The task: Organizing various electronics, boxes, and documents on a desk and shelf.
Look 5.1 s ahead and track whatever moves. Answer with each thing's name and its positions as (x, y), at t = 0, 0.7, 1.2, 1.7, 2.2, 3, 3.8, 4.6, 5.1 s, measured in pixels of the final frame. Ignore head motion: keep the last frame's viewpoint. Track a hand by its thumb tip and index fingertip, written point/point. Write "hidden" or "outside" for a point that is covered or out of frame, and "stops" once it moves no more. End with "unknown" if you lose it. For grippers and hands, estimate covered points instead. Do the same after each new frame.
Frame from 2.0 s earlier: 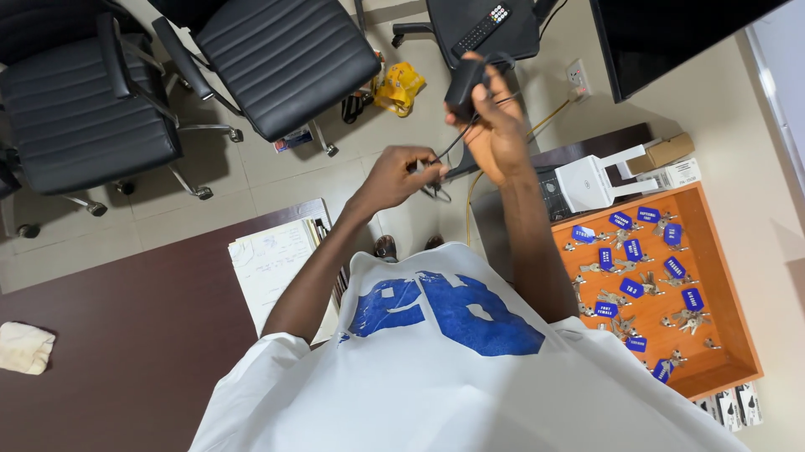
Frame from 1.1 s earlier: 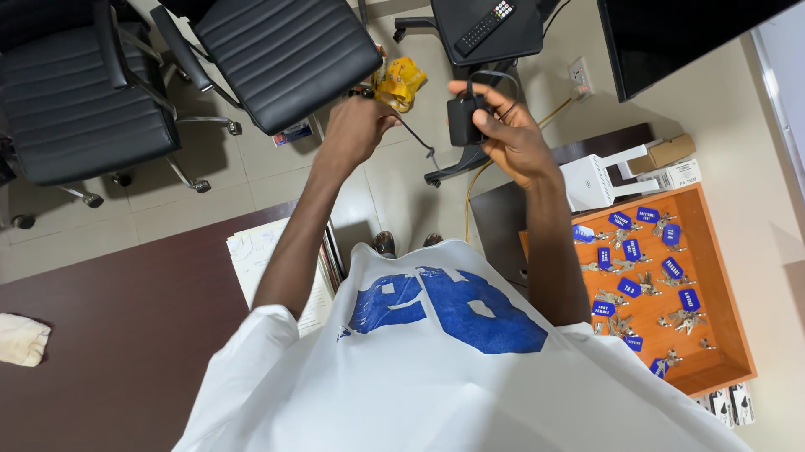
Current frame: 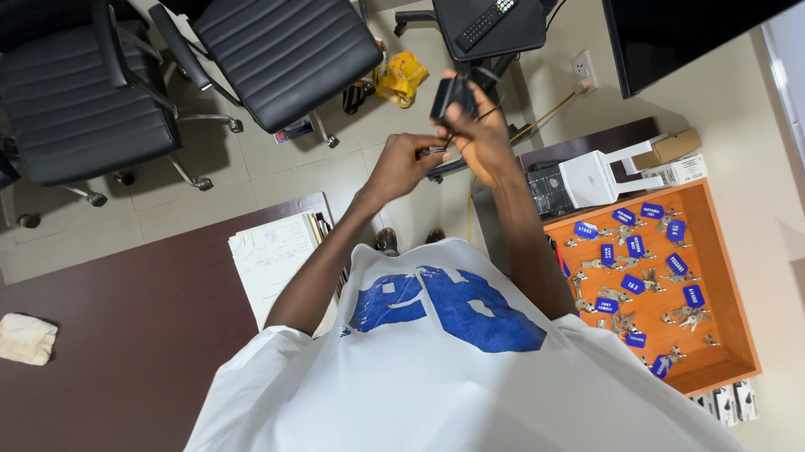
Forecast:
black power adapter with cable: (452, 99) (527, 72) (527, 89) (427, 177) (474, 104) (492, 133) (586, 202) (743, 161) (665, 158)
left hand: (446, 157)/(448, 145) (348, 132)/(357, 134) (326, 122)/(329, 136) outside/(337, 7) (384, 161)/(398, 166) (463, 178)/(459, 182) (592, 226)/(588, 200) (729, 155)/(736, 153) (680, 139)/(697, 137)
right hand: (452, 108)/(452, 76) (538, 70)/(530, 61) (539, 88)/(524, 63) (423, 187)/(424, 156) (488, 108)/(471, 81) (501, 134)/(501, 104) (567, 219)/(598, 189) (729, 156)/(741, 150) (651, 162)/(664, 149)

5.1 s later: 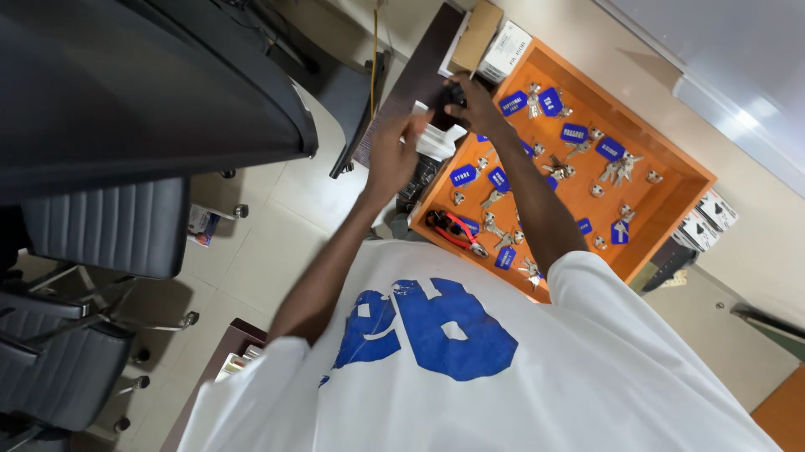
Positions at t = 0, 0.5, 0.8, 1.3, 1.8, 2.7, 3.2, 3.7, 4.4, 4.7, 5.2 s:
black power adapter with cable: (455, 95) (437, 103) (442, 100) (444, 112) (441, 110) (441, 119) (441, 119) hidden hidden hidden hidden
left hand: (413, 130)/(426, 115) (400, 166)/(407, 150) (405, 161)/(398, 139) (414, 158)/(384, 126) (397, 181)/(379, 158) (368, 218)/(369, 203) (272, 269)/(272, 252) (202, 424)/(188, 419) (313, 444)/(310, 447) outside outside
right hand: (444, 110)/(450, 82) (439, 125)/(432, 87) (439, 119)/(446, 74) (483, 125)/(476, 108) (455, 110)/(449, 86) (484, 130)/(491, 133) (355, 224)/(348, 223) (168, 319)/(163, 323) (221, 430)/(225, 435) (198, 423)/(199, 425) (106, 406)/(114, 405)

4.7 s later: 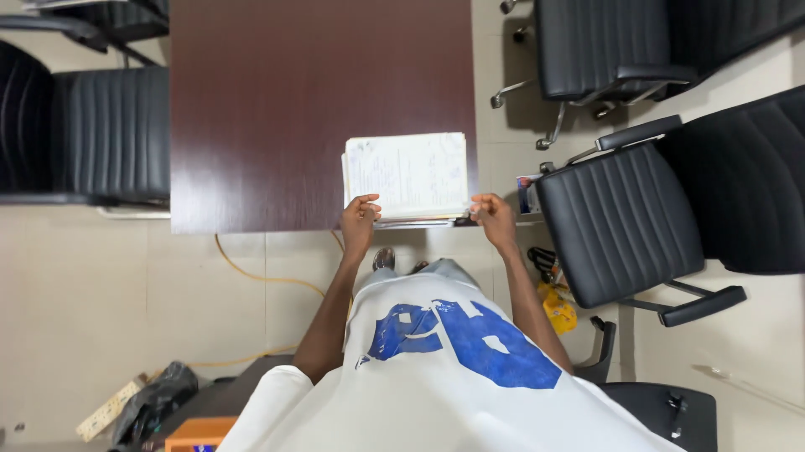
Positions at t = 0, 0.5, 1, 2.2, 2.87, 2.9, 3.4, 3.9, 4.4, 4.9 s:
left hand: (370, 207)/(377, 197) (432, 157)/(435, 150) (453, 127)/(453, 137) outside outside outside outside outside outside outside/(428, 5)
right hand: (476, 205)/(473, 198) (556, 153)/(550, 152) (609, 74)/(601, 69) outside outside outside outside outside outside outside

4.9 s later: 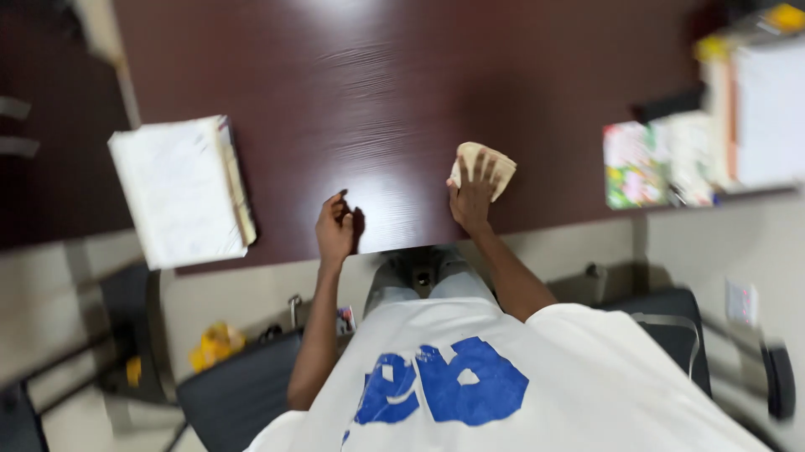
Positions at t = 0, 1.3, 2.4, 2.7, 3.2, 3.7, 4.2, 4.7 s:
folded cream cloth: (483, 171) (367, 175) (442, 164) (321, 187) (437, 183) (297, 195) (281, 190) (281, 190)
stack of paper documents: (182, 191) (182, 191) (182, 191) (182, 191) (182, 191) (172, 190) (205, 178) (185, 182)
left hand: (348, 208)/(339, 195) (283, 198)/(261, 184) (276, 219)/(268, 205) (261, 233)/(255, 219) (264, 315)/(255, 301) (111, 262)/(94, 257) (116, 206)/(139, 222) (84, 196)/(103, 225)
right hand: (445, 177)/(457, 154) (337, 191)/(325, 169) (395, 178)/(399, 152) (292, 212)/(281, 189) (398, 192)/(407, 166) (241, 203)/(248, 172) (187, 188)/(213, 190) (165, 193)/(202, 194)

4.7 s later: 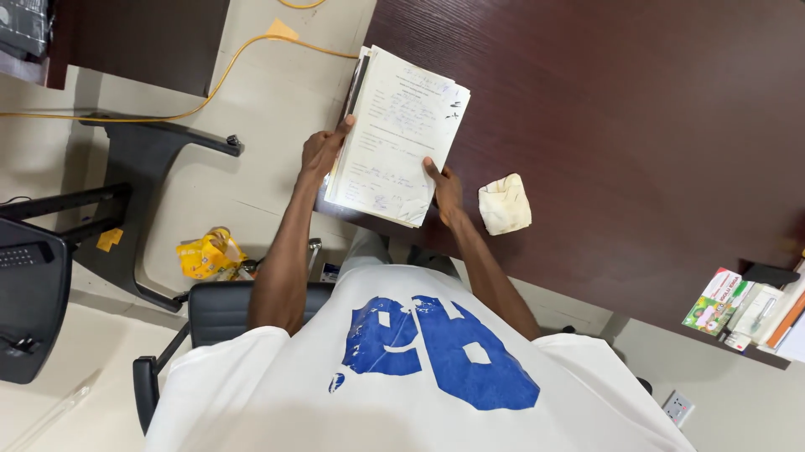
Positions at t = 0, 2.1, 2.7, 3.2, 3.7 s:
folded cream cloth: (504, 205) (504, 205) (504, 206) (541, 233) (335, 183)
stack of paper documents: (398, 136) (448, 52) (463, 101) stops
right hand: (426, 160)/(427, 165) (515, 26)/(501, 37) (491, 201)/(510, 177) (531, 231)/(558, 210) (314, 195)/(318, 166)

